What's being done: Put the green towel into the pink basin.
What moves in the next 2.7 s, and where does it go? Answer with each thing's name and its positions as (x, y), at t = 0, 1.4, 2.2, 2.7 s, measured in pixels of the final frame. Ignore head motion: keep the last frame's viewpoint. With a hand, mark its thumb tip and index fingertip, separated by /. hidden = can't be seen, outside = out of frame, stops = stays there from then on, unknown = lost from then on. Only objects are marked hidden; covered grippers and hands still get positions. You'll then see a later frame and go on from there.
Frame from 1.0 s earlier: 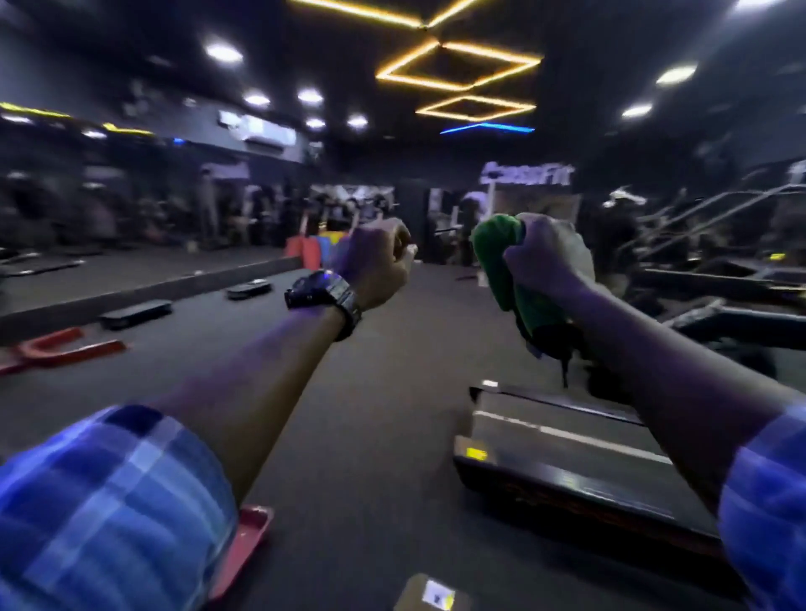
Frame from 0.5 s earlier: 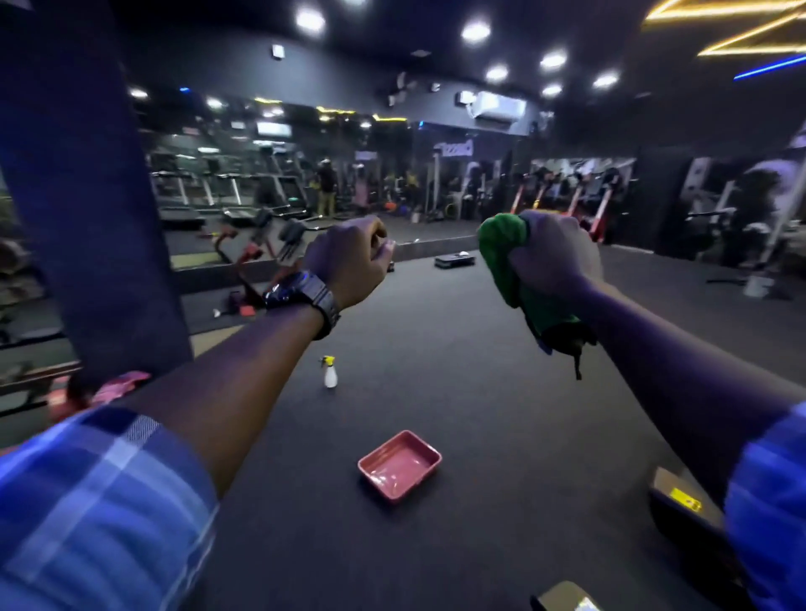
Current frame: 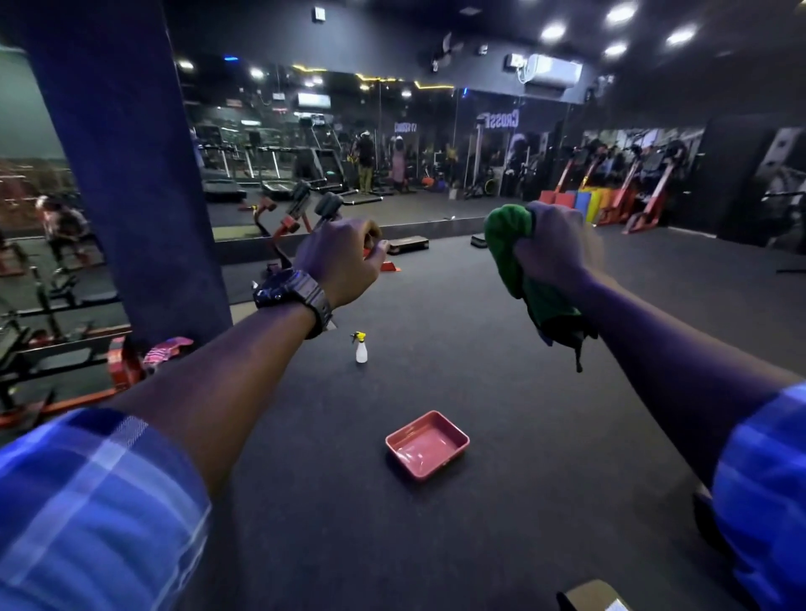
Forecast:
green towel: (535, 283) (465, 199) (469, 182) (461, 251)
left hand: (383, 240)/(374, 237) (373, 173)/(366, 170) (430, 169)/(421, 168) (430, 239)/(423, 239)
right hand: (529, 238)/(523, 228) (461, 180)/(459, 176) (469, 166)/(462, 161) (458, 241)/(450, 239)

